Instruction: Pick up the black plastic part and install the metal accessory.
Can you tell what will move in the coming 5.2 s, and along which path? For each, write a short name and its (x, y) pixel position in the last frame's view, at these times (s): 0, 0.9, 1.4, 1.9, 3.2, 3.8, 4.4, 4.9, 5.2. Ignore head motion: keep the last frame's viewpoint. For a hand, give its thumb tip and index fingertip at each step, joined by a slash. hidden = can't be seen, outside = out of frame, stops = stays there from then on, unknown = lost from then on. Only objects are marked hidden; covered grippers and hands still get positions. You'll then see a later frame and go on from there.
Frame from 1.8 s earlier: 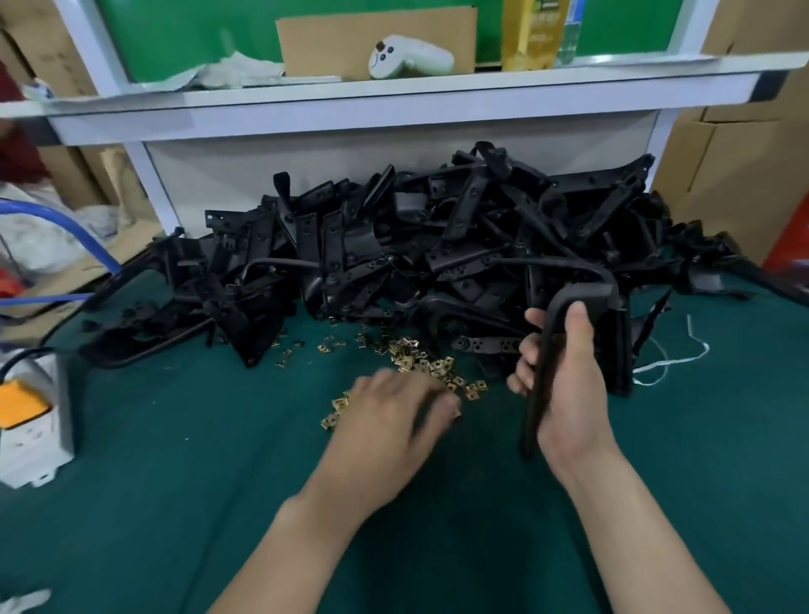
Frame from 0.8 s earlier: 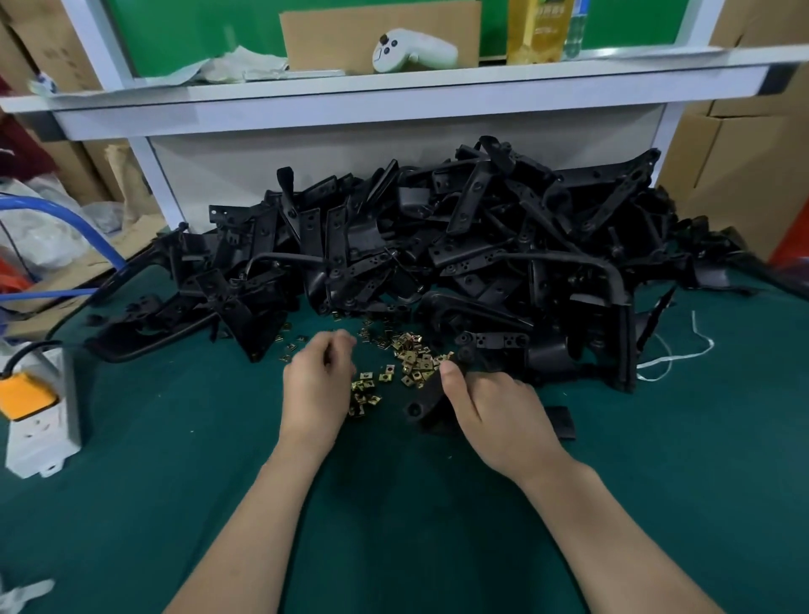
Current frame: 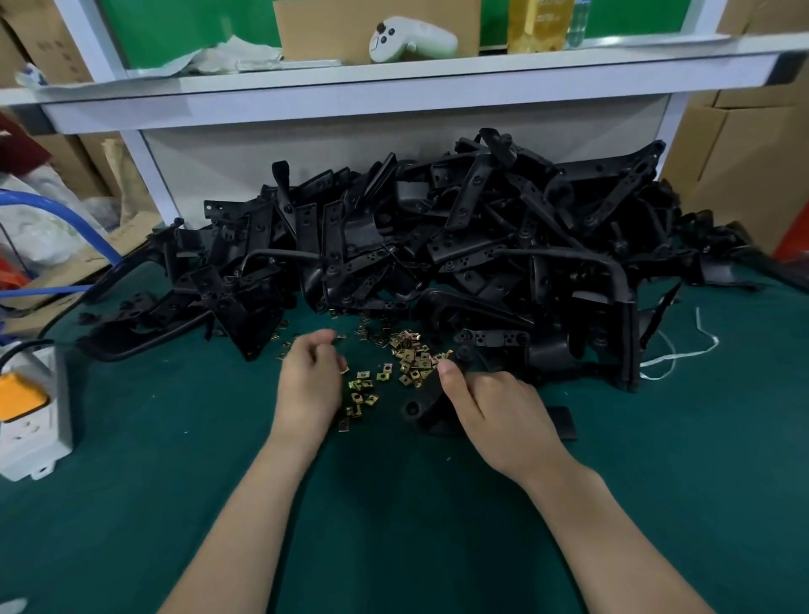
black plastic angled bracket: (450, 405) (455, 401) (452, 388) (453, 384) stops
small brass clip nut: hidden (380, 349) (369, 332) (383, 325) (404, 343) (436, 358) (440, 358) stops
left hand: (318, 349)/(329, 335) (376, 339)/(380, 342) (360, 338)/(372, 314) (369, 333)/(380, 310) (397, 346)/(411, 327) (427, 357)/(442, 346) (430, 354)/(444, 346) (433, 358)/(445, 354) (442, 365)/(444, 354)
right hand: (443, 367)/(480, 421) (456, 361)/(485, 413) (431, 385)/(435, 392) (435, 386)/(438, 397) (433, 383)/(443, 396) (428, 392)/(431, 386) (427, 392)/(433, 390) (428, 396)/(444, 403) (430, 392)/(448, 408)

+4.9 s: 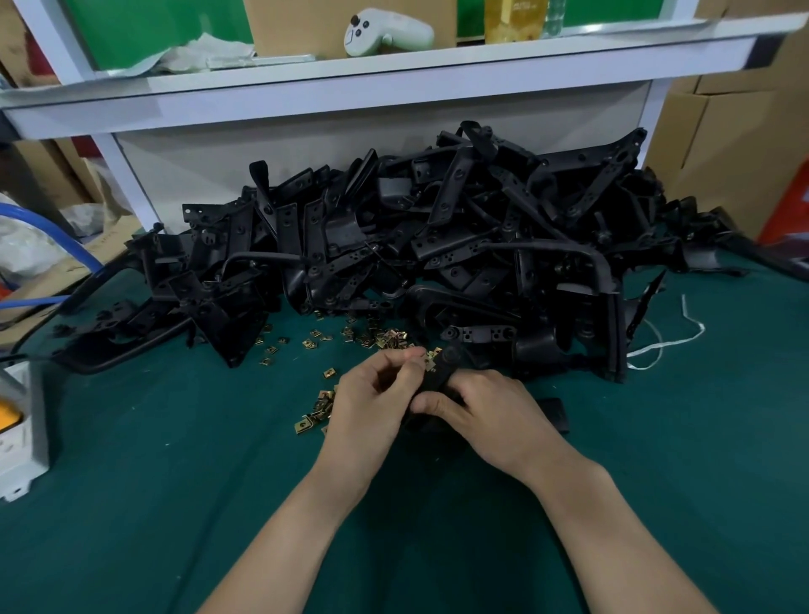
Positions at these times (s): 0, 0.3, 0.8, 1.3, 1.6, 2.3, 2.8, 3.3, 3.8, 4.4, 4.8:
black plastic angled bracket: (440, 380) (443, 378) (442, 376) (428, 367) (413, 349) stops
small brass clip nut: (429, 358) (430, 359) (435, 368) (432, 350) (423, 330) stops
small brass clip nut: hidden hidden hidden hidden hidden hidden (343, 322) (335, 316) (324, 311) (315, 316) (312, 313)
left hand: (417, 357)/(430, 354) (427, 365)/(428, 353) (445, 376)/(433, 363) (373, 398)/(344, 367) (371, 367)/(354, 358) (366, 354)/(363, 359) (340, 327)/(356, 310) (332, 320)/(342, 304) (321, 310)/(330, 315) (315, 311)/(317, 311) (304, 308)/(313, 308)
right hand: (412, 397)/(432, 402) (415, 393)/(436, 408) (430, 397)/(452, 404) (416, 382)/(428, 379) (403, 361)/(422, 360) (401, 362)/(415, 359) (403, 361)/(406, 357) stops

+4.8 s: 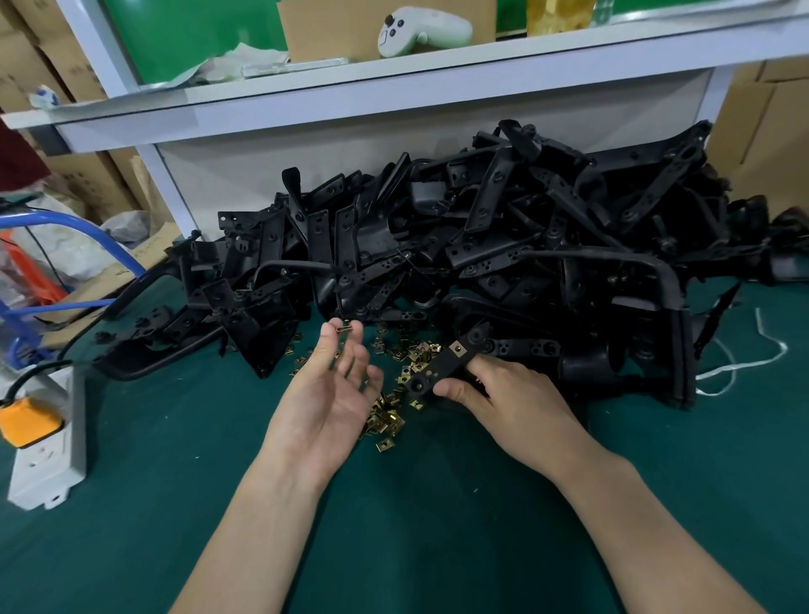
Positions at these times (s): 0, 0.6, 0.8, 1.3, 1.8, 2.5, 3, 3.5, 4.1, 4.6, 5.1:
small brass clip nut: (458, 348) (457, 348) (457, 348) (464, 347) (463, 349) (464, 346) (466, 346) (465, 346) (456, 359) stops
small brass clip nut: (343, 327) (343, 336) (358, 342) hidden hidden hidden hidden hidden hidden hidden hidden
small brass clip nut: hidden hidden hidden hidden hidden (384, 355) (376, 344) (380, 342) (422, 365) stops
left hand: (335, 322)/(344, 321) (336, 325)/(355, 330) (343, 326)/(365, 323) (352, 359)/(358, 345) (356, 365)/(354, 363) (377, 350)/(391, 334) (378, 352)/(378, 327) (375, 349)/(381, 332) (414, 362)/(426, 347) (413, 363)/(422, 350) (416, 369)/(426, 354)
right hand: (437, 378)/(440, 373) (438, 380)/(442, 372) (438, 379)/(441, 373) (445, 377)/(447, 372) (444, 378)/(447, 373) (445, 375)/(446, 370) (444, 375)/(444, 370) (445, 375)/(446, 370) (439, 391)/(431, 376) (435, 392)/(431, 377) (435, 397)/(428, 381)

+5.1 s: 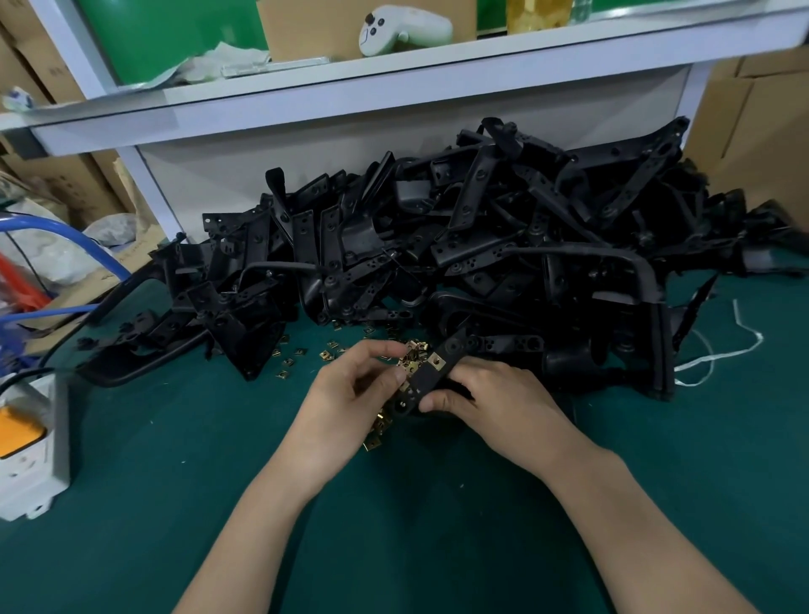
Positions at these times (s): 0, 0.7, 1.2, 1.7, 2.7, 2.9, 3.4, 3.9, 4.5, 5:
black plastic angled bracket: (434, 377) (436, 373) (431, 361) (431, 363) (435, 360) (428, 346) (415, 328) (432, 310) (437, 388) (440, 390)
small brass clip nut: (436, 361) (439, 356) (444, 342) (442, 345) (446, 343) (443, 338) (430, 372) (435, 371) (441, 324) (446, 341)
small brass clip nut: (407, 363) (412, 364) (407, 357) (410, 367) (414, 367) (402, 348) (387, 362) (390, 356) (391, 332) (400, 348)
left hand: (401, 368)/(410, 352) (405, 362)/(410, 354) (426, 379)/(418, 346) (424, 386)/(407, 369) (425, 385)/(416, 361) (412, 365)/(408, 335) (376, 362)/(378, 353) (372, 360)/(365, 340) (401, 347)/(385, 308) (413, 367)/(405, 337)
right hand: (420, 395)/(414, 379) (422, 390)/(415, 377) (435, 371)/(435, 371) (432, 376)/(429, 372) (436, 369)/(437, 372) (428, 358)/(421, 339) (419, 373)/(428, 348) (433, 357)/(443, 357) (423, 343)/(428, 295) (423, 364)/(437, 327)

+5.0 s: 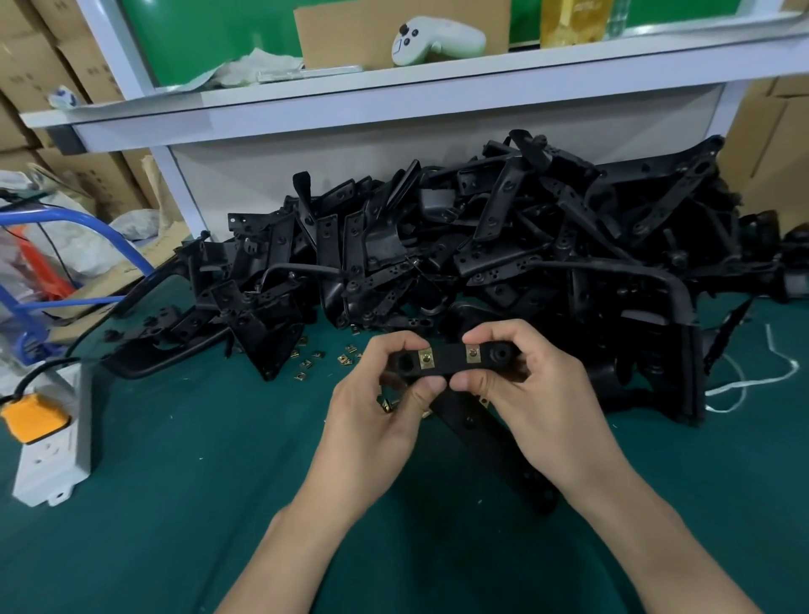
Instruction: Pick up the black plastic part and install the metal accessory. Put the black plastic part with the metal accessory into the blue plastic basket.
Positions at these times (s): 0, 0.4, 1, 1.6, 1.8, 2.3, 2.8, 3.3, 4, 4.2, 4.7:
black plastic angled bracket: (465, 403) (466, 399) (470, 403) (463, 373) (468, 382) (567, 457) outside hidden hidden hidden hidden
left hand: (437, 378)/(431, 347) (433, 372)/(433, 344) (444, 368)/(434, 343) (452, 379)/(443, 353) (438, 373)/(444, 366) (509, 431)/(538, 458) outside unknown
right hand: (448, 376)/(464, 339) (457, 376)/(468, 338) (455, 369)/(466, 338) (462, 376)/(472, 345) (463, 380)/(471, 337) (569, 404)/(537, 379) outside unknown

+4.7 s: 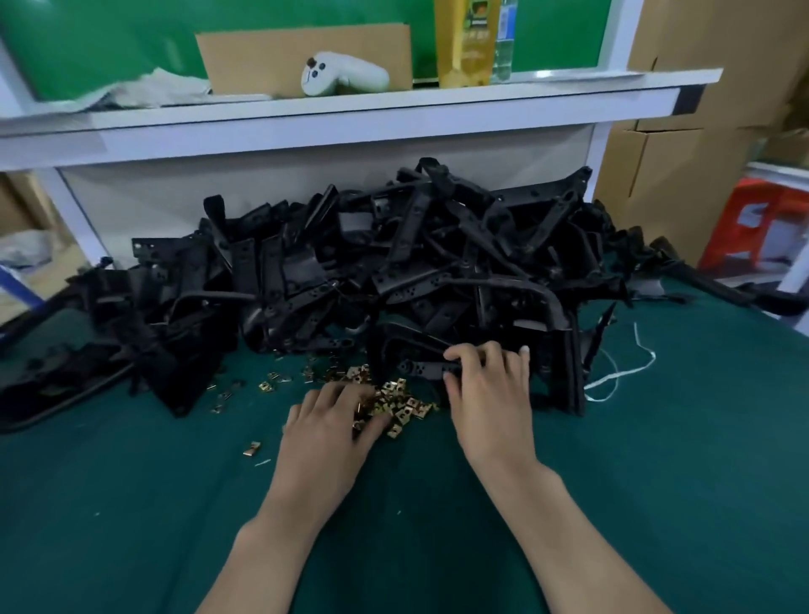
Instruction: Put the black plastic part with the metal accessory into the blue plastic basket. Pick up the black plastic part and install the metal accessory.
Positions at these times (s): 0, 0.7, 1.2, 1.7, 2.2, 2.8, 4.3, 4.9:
black plastic angled bracket: (420, 338) (392, 328) (353, 350) (386, 385) (421, 416) (418, 421) (443, 431) (442, 431)
left hand: (385, 413)/(372, 391) (333, 374)/(352, 378) (338, 361)/(356, 369) (336, 367)/(366, 354) (391, 420)/(399, 388) (403, 415)/(408, 394) (368, 412)/(364, 402) (344, 374)/(359, 362)
right hand: (450, 373)/(452, 351) (465, 346)/(457, 330) (431, 363)/(424, 329) (395, 425)/(398, 405) (433, 364)/(438, 364) (408, 381)/(404, 356) (486, 333)/(479, 357) (488, 334)/(483, 355)

